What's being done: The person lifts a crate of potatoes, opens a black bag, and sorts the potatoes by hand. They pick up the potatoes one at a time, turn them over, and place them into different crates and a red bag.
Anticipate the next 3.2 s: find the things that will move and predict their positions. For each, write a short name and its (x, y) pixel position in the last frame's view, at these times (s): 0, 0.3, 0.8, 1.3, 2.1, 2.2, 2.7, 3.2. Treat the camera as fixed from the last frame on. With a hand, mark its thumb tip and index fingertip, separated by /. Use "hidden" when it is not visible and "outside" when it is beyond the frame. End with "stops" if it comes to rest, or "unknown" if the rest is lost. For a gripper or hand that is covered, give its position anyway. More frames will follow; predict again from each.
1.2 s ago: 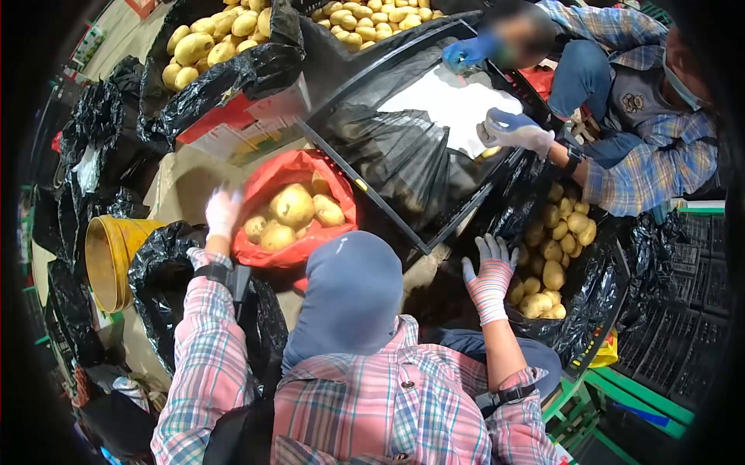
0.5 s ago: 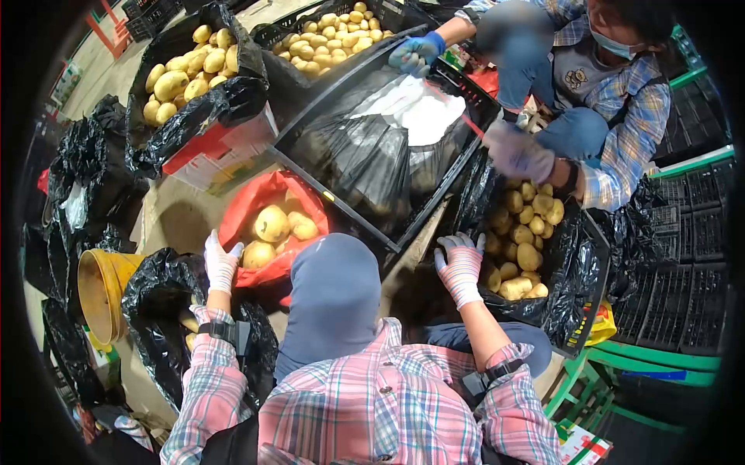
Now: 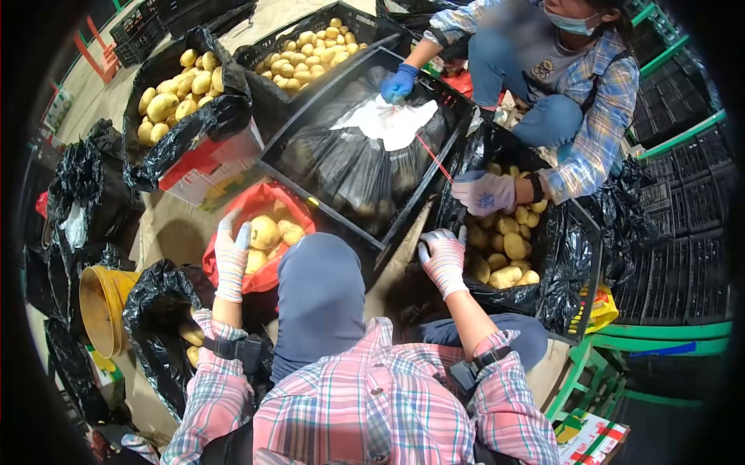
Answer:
left hand: (247, 226)/(236, 210) (246, 227)/(241, 210) (275, 216)/(270, 187) (360, 202)/(355, 178) (213, 331)/(190, 326) (219, 326)/(199, 321) (215, 320)/(200, 307) (208, 319)/(212, 324)
right hand: (422, 247)/(426, 239) (423, 247)/(425, 241) (421, 250)/(424, 242) (428, 256)/(421, 246) (422, 236)/(426, 230) (404, 228)/(406, 221) (306, 209)/(313, 199) (299, 200)/(310, 202)

